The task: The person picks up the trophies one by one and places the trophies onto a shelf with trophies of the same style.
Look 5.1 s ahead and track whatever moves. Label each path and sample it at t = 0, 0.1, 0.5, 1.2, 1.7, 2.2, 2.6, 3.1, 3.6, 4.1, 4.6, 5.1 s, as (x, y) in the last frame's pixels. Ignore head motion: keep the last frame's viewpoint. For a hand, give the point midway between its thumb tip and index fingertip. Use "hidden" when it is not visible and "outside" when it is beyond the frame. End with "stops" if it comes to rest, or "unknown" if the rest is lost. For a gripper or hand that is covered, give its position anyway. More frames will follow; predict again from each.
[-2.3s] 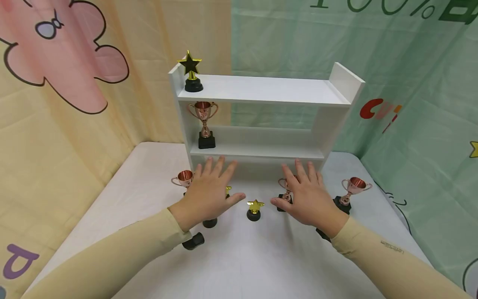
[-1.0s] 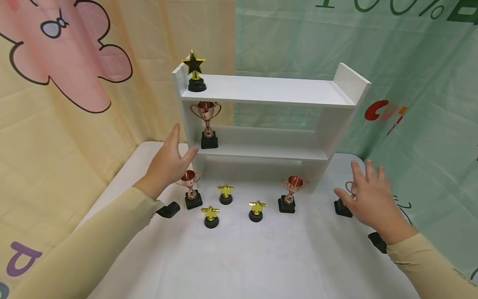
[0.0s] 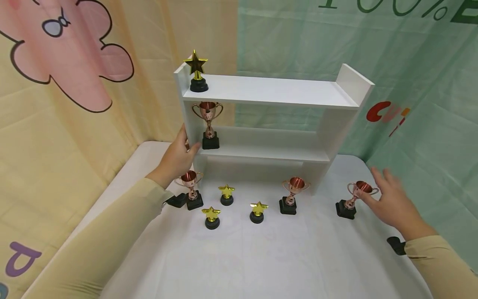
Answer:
bronze cup trophy with black base: (353, 199) (353, 199) (353, 199) (355, 199) (354, 200) (354, 199) (353, 198) (353, 198) (353, 198) (354, 194) (351, 184) (336, 175)
right hand: (365, 180) (363, 181) (362, 182) (360, 188) (359, 188) (359, 188) (359, 188) (358, 189) (359, 188) (361, 183) (360, 174) (345, 163)

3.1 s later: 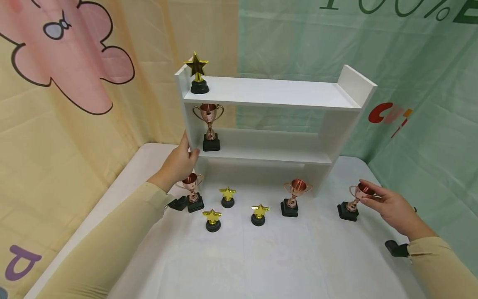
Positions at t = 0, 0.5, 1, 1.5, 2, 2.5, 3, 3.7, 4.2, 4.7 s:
bronze cup trophy with black base: (356, 200) (355, 200) (357, 196) (355, 187) (340, 177) (320, 165) (305, 156) (286, 148) (269, 142) (255, 137)
right hand: (361, 191) (362, 190) (363, 185) (362, 175) (347, 165) (327, 154) (308, 144) (287, 133) (268, 128) (252, 123)

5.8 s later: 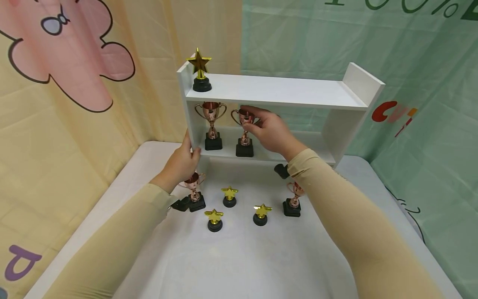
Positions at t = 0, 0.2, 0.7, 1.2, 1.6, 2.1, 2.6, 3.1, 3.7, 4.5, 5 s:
right hand: (240, 116) (239, 116) (238, 116) (237, 115) (237, 115) (237, 114) (238, 113) (238, 114) (242, 114) (255, 120) (269, 128)

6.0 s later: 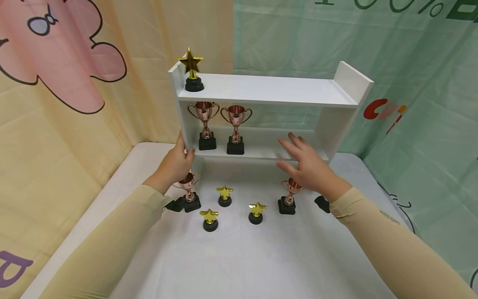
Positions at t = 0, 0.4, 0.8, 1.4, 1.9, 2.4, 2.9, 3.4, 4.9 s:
right hand: (278, 152) (280, 161) (282, 170) (286, 180) (288, 185) unknown

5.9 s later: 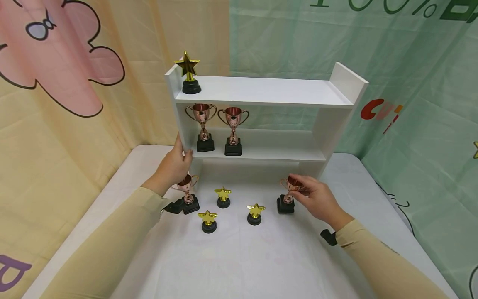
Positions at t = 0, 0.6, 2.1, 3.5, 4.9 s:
bronze cup trophy with black base: (290, 194) (290, 190) (281, 157) (275, 140) (269, 136)
right hand: (290, 185) (291, 181) (284, 147) (275, 127) (267, 121)

